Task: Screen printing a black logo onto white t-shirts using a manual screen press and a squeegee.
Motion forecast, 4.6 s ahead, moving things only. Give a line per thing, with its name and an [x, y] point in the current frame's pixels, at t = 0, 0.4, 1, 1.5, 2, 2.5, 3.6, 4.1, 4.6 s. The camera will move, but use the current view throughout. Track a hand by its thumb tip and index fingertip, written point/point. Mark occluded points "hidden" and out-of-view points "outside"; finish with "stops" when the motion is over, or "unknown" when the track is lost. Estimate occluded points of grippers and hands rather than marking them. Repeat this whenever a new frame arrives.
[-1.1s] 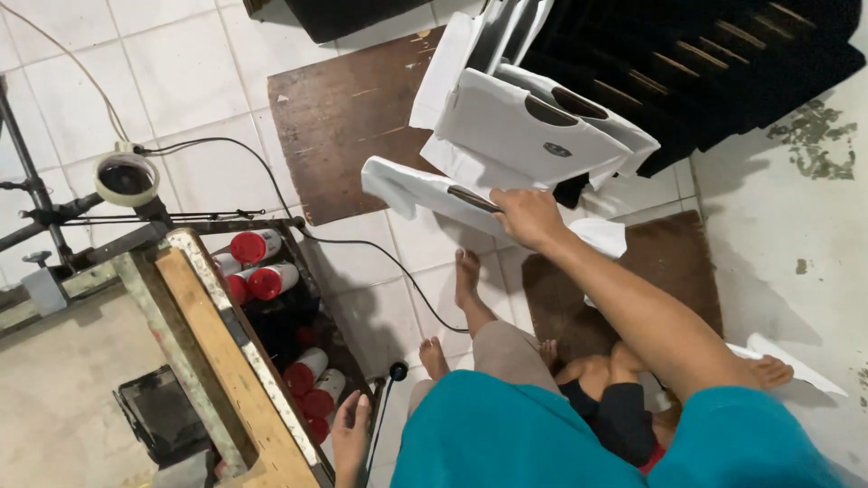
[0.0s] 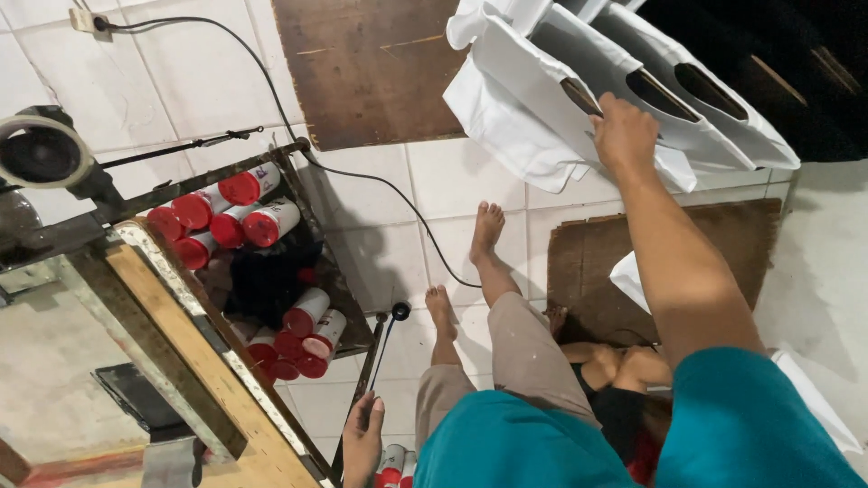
screen printing frame: [75, 359] [75, 359] [75, 359] [75, 359] [75, 359] [75, 359] [53, 363] [52, 371] hidden
left hand: [379, 402]/[374, 394] [383, 393]/[378, 383] [384, 392]/[381, 383] [377, 400]/[374, 383] outside/[366, 467] outside/[342, 480] [79, 476]/[77, 487] outside outside
right hand: [593, 117]/[610, 123] [598, 120]/[607, 124] [594, 119]/[613, 124] [674, 210]/[696, 191] [497, 387]/[506, 365] outside/[549, 477] outside outside unknown

